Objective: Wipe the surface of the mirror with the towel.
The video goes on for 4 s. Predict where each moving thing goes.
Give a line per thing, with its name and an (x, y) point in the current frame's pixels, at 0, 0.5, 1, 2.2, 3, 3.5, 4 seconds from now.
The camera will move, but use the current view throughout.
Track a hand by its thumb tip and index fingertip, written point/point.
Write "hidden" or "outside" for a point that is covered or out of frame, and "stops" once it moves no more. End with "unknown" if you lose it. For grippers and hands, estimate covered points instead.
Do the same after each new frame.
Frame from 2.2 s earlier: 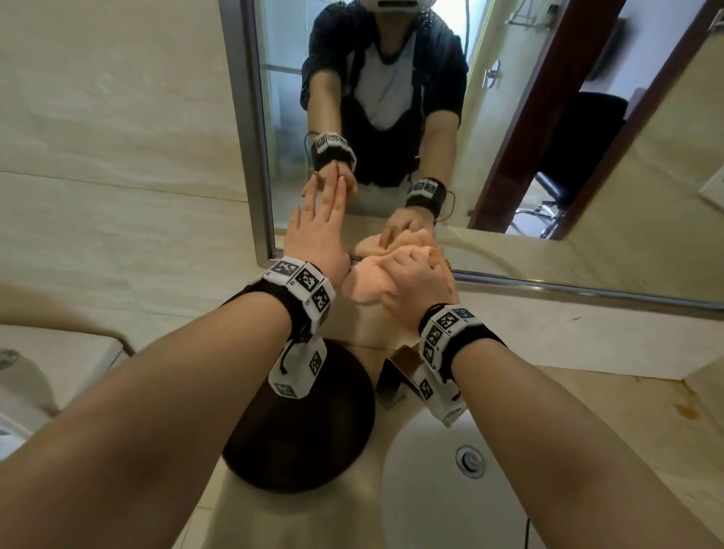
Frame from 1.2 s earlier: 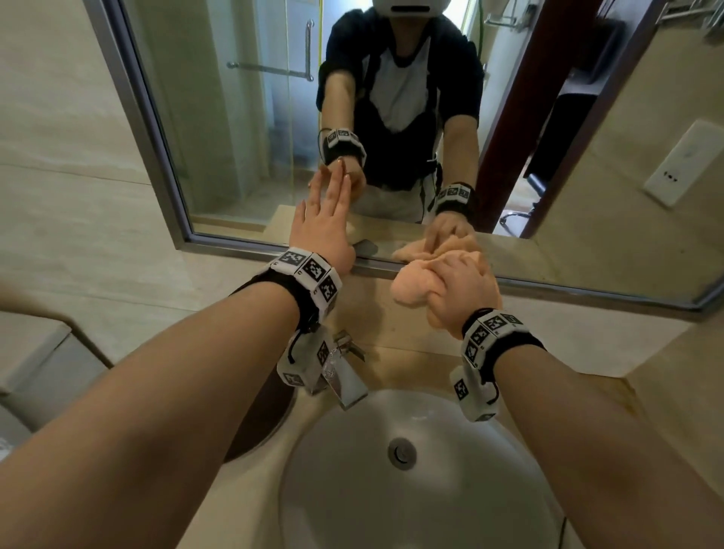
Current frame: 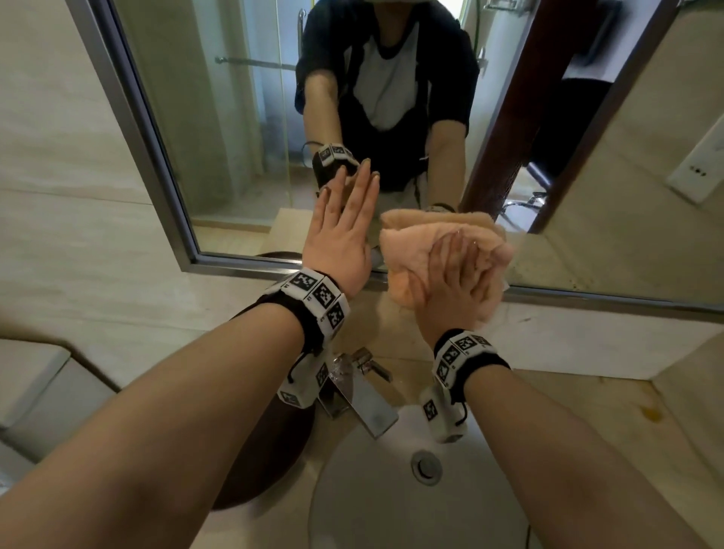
peach towel: (443, 263) (420, 277) (537, 257) (573, 281) (442, 290) (431, 291) (461, 301)
left hand: (363, 238)/(372, 177) (373, 230)/(379, 171) (441, 234)/(453, 177) (473, 243)/(494, 186) (394, 253)/(413, 188) (404, 250)/(418, 189) (432, 264)/(449, 203)
right hand: (412, 275)/(446, 236) (406, 283)/(410, 249) (540, 255)/(577, 224) (557, 265)/(613, 292) (384, 295)/(443, 289) (405, 330)/(412, 304) (463, 344)/(462, 312)

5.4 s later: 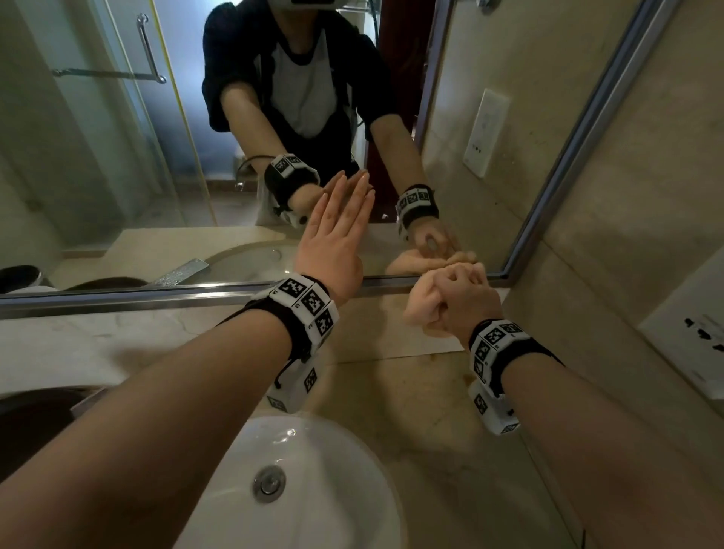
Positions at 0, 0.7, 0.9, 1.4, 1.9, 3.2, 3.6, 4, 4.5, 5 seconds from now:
peach towel: (441, 297) (473, 132) (454, 156) (439, 252) (432, 286) outside outside outside hidden hidden
left hand: (353, 249)/(369, 185) (352, 212)/(361, 135) (347, 212)/(355, 142) (345, 239)/(357, 171) (352, 251)/(360, 184) (472, 3)/outside outside unknown
right hand: (439, 309)/(444, 289) (471, 142)/(487, 90) (431, 175)/(453, 117) (412, 268)/(432, 231) (417, 308)/(425, 263) outside unknown

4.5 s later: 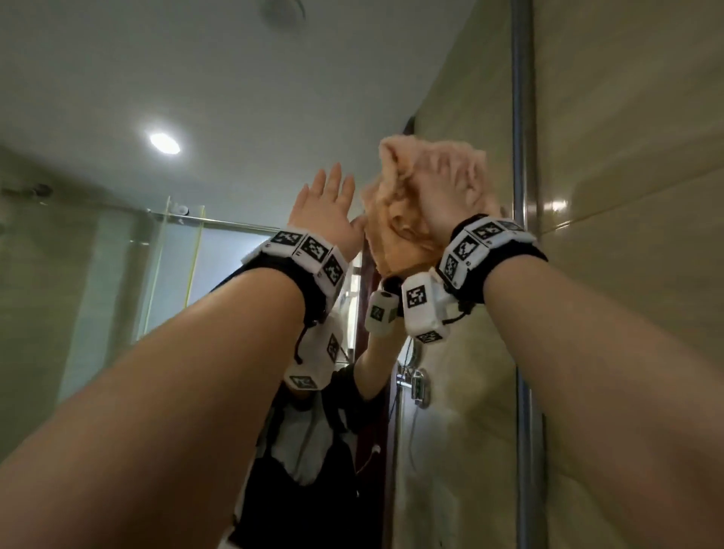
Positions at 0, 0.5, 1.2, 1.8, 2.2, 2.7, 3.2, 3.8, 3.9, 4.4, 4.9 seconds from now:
peach towel: (432, 201) (437, 202) (475, 209) (478, 352) (479, 407) (468, 298) (436, 271) (435, 449) (437, 466) (451, 467) (470, 322)
left hand: (362, 208)/(347, 168) (365, 204)/(343, 171) (360, 214)/(348, 179) (354, 304)/(344, 262) (362, 331)/(345, 287) (363, 334)/(347, 289) (348, 341)/(343, 290) (333, 384)/(317, 335) (334, 399)/(315, 353) (354, 421)/(317, 371) (351, 413)/(314, 368)
right hand: (415, 175)/(427, 146) (388, 194)/(421, 152) (445, 192)/(498, 176) (440, 332)/(500, 307) (437, 395)/(498, 358) (424, 292)/(476, 249) (384, 274)/(415, 223) (379, 481)/(393, 404) (384, 504)/(395, 424) (404, 485)/(417, 411) (428, 319)/(463, 273)

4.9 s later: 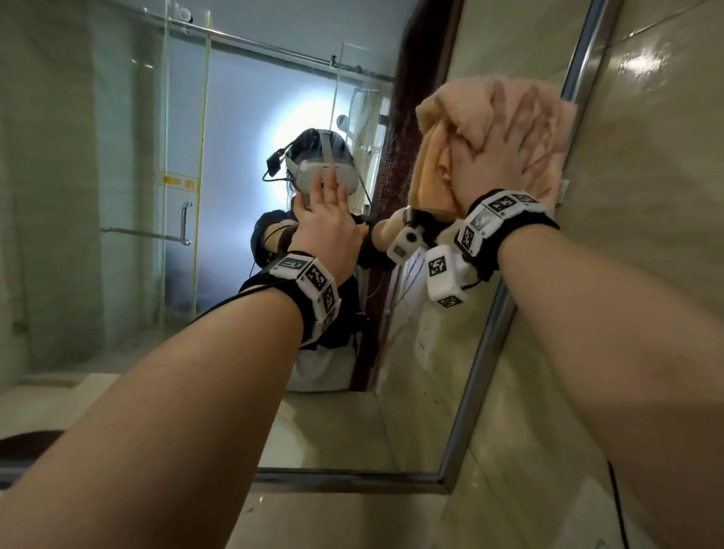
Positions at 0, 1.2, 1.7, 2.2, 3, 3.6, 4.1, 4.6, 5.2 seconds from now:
peach towel: (494, 145) (443, 349) (431, 290) (418, 262) (413, 398) (479, 238) (462, 298) (434, 406) (420, 463)
left hand: (362, 217)/(332, 174) (357, 293)/(333, 244) (333, 294)/(333, 248) (324, 302)/(331, 251) (324, 348)/(319, 300) (339, 339)/(318, 300) (347, 371)/(336, 320) (331, 411)/(336, 360) (321, 443)/(327, 389)
right hand: (452, 136)/(502, 86) (403, 348)/(450, 314) (391, 288)/(430, 244) (374, 266)/(407, 219) (371, 411)/(403, 364) (444, 238)/(473, 190) (431, 301)/(470, 257) (401, 413)/(438, 370) (388, 471)/(431, 429)

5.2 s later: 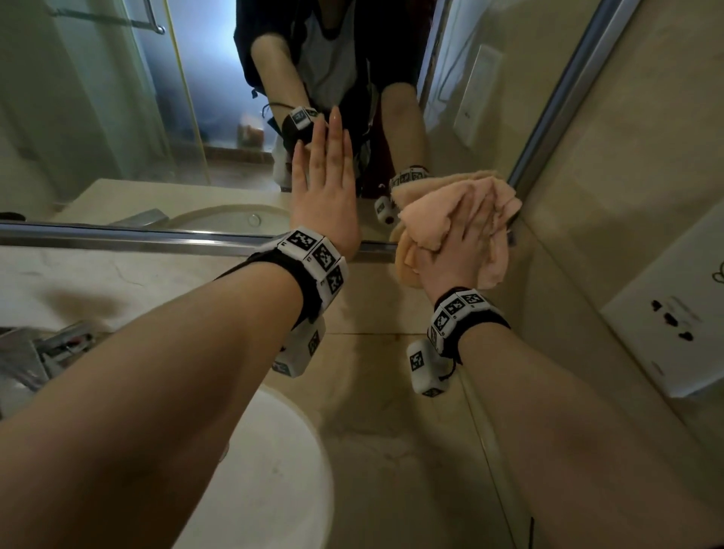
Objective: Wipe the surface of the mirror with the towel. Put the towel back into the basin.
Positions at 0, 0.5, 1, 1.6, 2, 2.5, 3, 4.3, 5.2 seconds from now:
peach towel: (457, 230) (452, 261) (444, 277) (376, 273) (428, 271) (435, 304) (362, 404) hidden outside
left hand: (339, 198)/(343, 124) (335, 198)/(344, 127) (326, 217)/(340, 140) (322, 219)/(348, 152) (310, 219)/(348, 154) (331, 248)/(346, 189) (314, 351)/(306, 293) unknown
right hand: (419, 240)/(476, 191) (418, 272)/(468, 226) (411, 281)/(446, 248) (368, 297)/(358, 273) (413, 287)/(403, 251) (434, 269)/(423, 277) (391, 385)/(371, 317) unknown

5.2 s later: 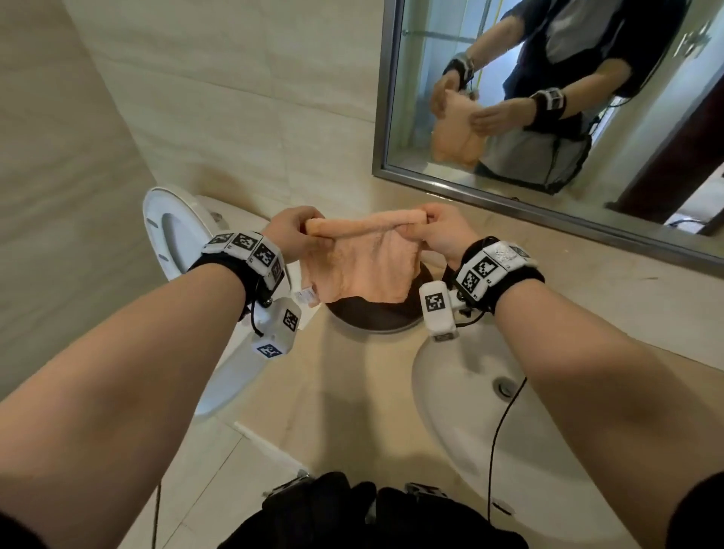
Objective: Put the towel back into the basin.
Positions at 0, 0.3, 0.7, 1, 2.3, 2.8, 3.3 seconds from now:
peach towel: (362, 257) (348, 246) (348, 236) (353, 252) (368, 277) (373, 288) (375, 288)
left hand: (334, 242)/(330, 231) (325, 229)/(321, 219) (329, 219)/(329, 209) (336, 237)/(334, 231) (352, 267)/(361, 262) (355, 288)/(357, 281) (350, 279)/(355, 272)
right hand: (398, 231)/(399, 221) (385, 223)/(387, 218) (382, 221)/(389, 220) (388, 239)/(397, 238) (393, 263)/(403, 264) (386, 296)/(399, 293) (389, 278)/(397, 282)

